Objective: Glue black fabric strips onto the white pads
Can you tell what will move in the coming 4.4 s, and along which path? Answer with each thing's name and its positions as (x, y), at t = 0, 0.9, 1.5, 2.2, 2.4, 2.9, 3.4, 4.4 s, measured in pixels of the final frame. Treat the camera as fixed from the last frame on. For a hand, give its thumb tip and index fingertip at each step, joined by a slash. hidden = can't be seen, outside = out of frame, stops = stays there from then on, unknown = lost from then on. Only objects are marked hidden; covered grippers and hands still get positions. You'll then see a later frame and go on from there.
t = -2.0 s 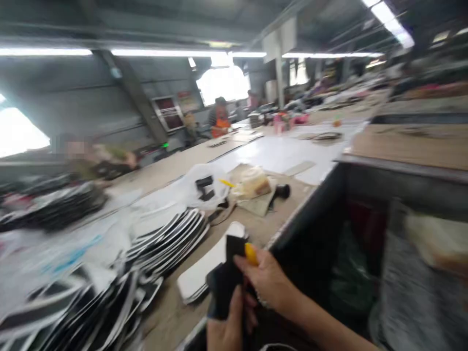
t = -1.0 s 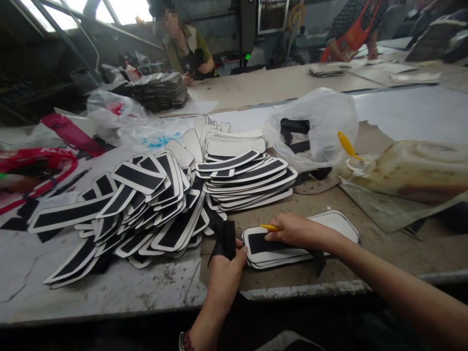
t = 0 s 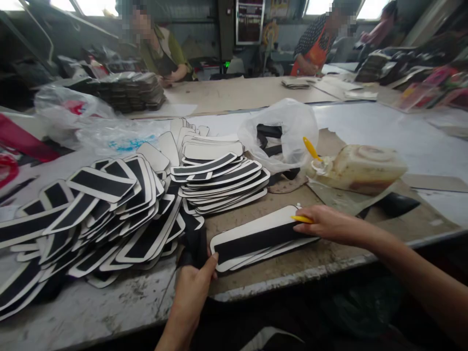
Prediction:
yellow-handled glue brush: (306, 220) (296, 213) (293, 212) (360, 243) (355, 262) (307, 219) (255, 236) (386, 229)
bunch of black fabric strips: (194, 244) (193, 243) (192, 243) (195, 259) (195, 269) (69, 299) (204, 252) (192, 264)
white pad: (260, 239) (253, 242) (252, 242) (271, 242) (272, 250) (141, 196) (146, 177) (146, 177)
black fabric strip: (260, 240) (253, 245) (251, 243) (270, 240) (271, 247) (143, 196) (146, 177) (146, 177)
left hand: (220, 254)/(213, 273) (220, 251)/(210, 256) (220, 253)/(213, 259) (223, 263)/(214, 292) (221, 271)/(214, 296) (132, 262)/(133, 280) (224, 251)/(225, 280) (213, 258)/(213, 292)
right hand: (294, 227)/(301, 231) (289, 220)/(296, 220) (288, 221)/(296, 219) (323, 225)/(342, 239) (326, 231)/(341, 247) (299, 192)/(286, 206) (258, 223)/(258, 230) (352, 220)/(340, 227)

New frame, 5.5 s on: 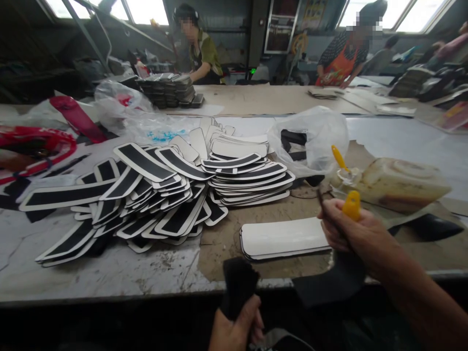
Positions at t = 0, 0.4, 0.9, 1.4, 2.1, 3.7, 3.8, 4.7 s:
yellow-handled glue brush: (350, 214) (267, 222) (261, 226) (310, 226) (314, 217) (356, 258) (348, 259) (328, 229)
bunch of black fabric strips: (238, 283) (224, 232) (225, 230) (222, 229) (218, 231) (207, 249) (200, 251) (225, 234)
white pad: (287, 237) (287, 237) (295, 222) (285, 234) (277, 233) (279, 247) (275, 245) (174, 160)
black fabric strip: (336, 278) (278, 242) (271, 244) (279, 239) (272, 239) (278, 246) (275, 244) (174, 160)
left hand: (262, 293)/(264, 322) (244, 235)/(241, 242) (248, 236)/(240, 241) (247, 238)/(240, 246) (244, 239)/(234, 243) (230, 255)/(225, 253) (223, 256)/(218, 260) (248, 239)/(244, 258)
right hand: (314, 208)/(317, 219) (257, 231)/(266, 236) (256, 232)/(260, 235) (302, 234)/(308, 238) (307, 222)/(313, 224) (325, 229)/(340, 242) (321, 224)/(333, 236) (338, 207)/(318, 222)

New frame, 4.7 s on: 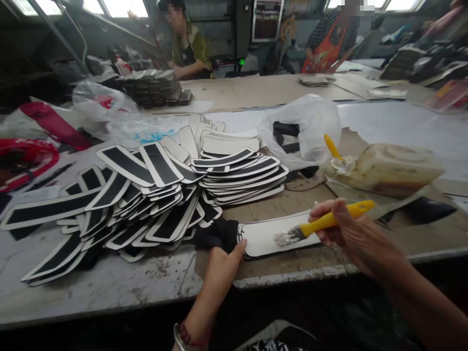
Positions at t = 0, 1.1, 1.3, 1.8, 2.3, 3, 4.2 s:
yellow-handled glue brush: (322, 223) (382, 228) (307, 257) (296, 269) (325, 217) (259, 227) (326, 216)
bunch of black fabric strips: (219, 236) (235, 252) (239, 257) (246, 262) (218, 271) (224, 233) (229, 229)
white pad: (282, 235) (282, 235) (282, 235) (282, 235) (282, 235) (282, 235) (291, 228)
black fabric strip: hidden hidden hidden (257, 251) (313, 232) (270, 239) (284, 233)
right hand: (330, 200)/(312, 216) (358, 217)/(351, 223) (285, 246)/(287, 257) (268, 258)/(278, 264) (293, 218)/(303, 229) (258, 234)/(259, 231) (316, 222)/(318, 225)

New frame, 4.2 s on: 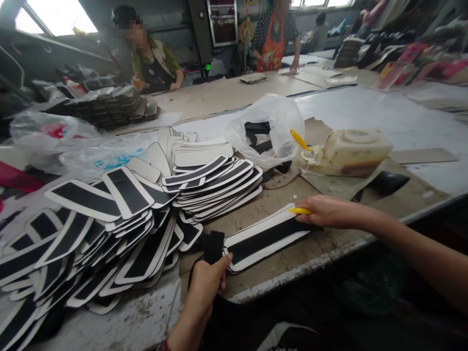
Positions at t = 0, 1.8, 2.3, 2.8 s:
yellow-handled glue brush: (303, 211) (323, 198) (308, 209) (331, 196)
bunch of black fabric strips: (211, 248) (212, 248) (201, 251) (190, 254)
white pad: (267, 236) (276, 232) (275, 228) (264, 258)
black fabric strip: (267, 238) (269, 237) (273, 227) (257, 241)
right hand: (295, 219)/(298, 221) (313, 201)/(316, 209) (310, 209)/(303, 211) (309, 201)/(319, 205)

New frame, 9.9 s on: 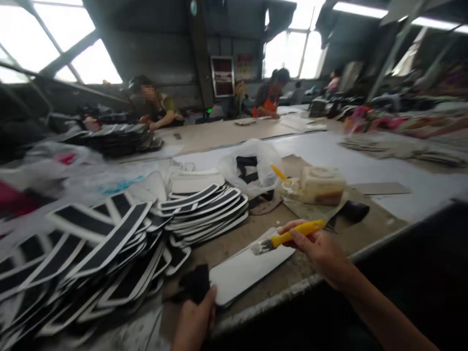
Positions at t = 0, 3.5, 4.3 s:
yellow-handled glue brush: (288, 236) (283, 233) (225, 263)
bunch of black fabric strips: (194, 284) (177, 325) (189, 289)
black fabric strip: hidden (275, 256) (239, 276)
left hand: (216, 288)/(213, 329) (205, 311)/(205, 324) (212, 290)/(212, 314)
right hand: (291, 231)/(283, 233) (264, 242)/(272, 250) (222, 274)/(229, 276)

